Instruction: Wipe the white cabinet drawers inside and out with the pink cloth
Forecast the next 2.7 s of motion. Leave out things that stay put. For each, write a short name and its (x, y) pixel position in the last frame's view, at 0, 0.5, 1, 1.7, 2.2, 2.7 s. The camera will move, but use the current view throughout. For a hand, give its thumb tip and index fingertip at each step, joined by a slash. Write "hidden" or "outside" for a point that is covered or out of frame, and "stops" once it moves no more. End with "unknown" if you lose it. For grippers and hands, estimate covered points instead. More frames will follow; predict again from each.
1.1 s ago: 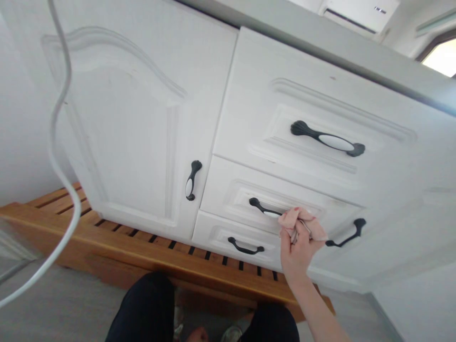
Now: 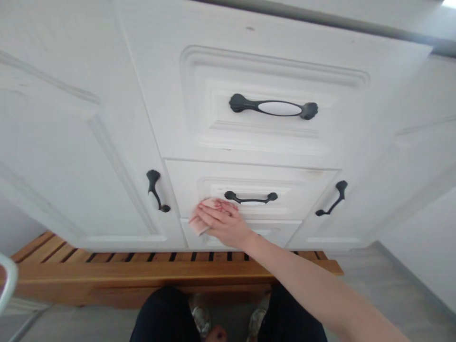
pink cloth: (209, 213) (284, 213) (293, 226) (274, 281) (222, 299) (265, 336)
white drawer with black handle: (260, 234) (260, 234) (260, 234) (243, 243) (245, 281) (250, 338)
right hand: (204, 227)/(195, 216) (274, 223)/(271, 213) (280, 230)/(288, 215) (268, 303)/(269, 282) (225, 319)/(208, 300) outside

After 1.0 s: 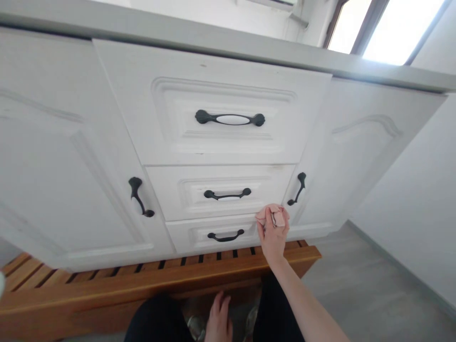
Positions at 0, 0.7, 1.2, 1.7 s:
pink cloth: (271, 218) (257, 267) (208, 286) (238, 299)
white drawer with black handle: (222, 234) (225, 232) (228, 260) (231, 294)
left hand: (223, 313)/(230, 287) (228, 250)/(234, 237) (230, 289)/(233, 267) (241, 340)/(245, 318)
right hand: (261, 223)/(266, 208) (252, 288)/(252, 269) (211, 304)/(194, 287) (243, 333)/(225, 312)

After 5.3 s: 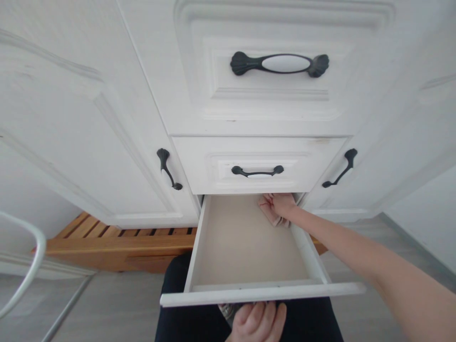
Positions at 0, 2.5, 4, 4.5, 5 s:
pink cloth: (272, 210) (218, 201) (244, 266) (260, 265) (274, 265)
right hand: (267, 204)/(269, 199) (216, 204)/(216, 201) (254, 276)/(245, 274) unknown

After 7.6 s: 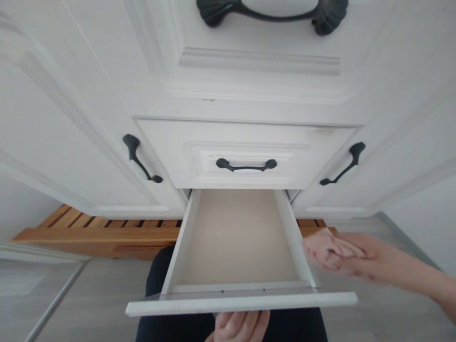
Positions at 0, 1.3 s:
white drawer with black handle: (240, 266) (239, 252)
left hand: (258, 319)/(266, 312) (261, 301)/(265, 297)

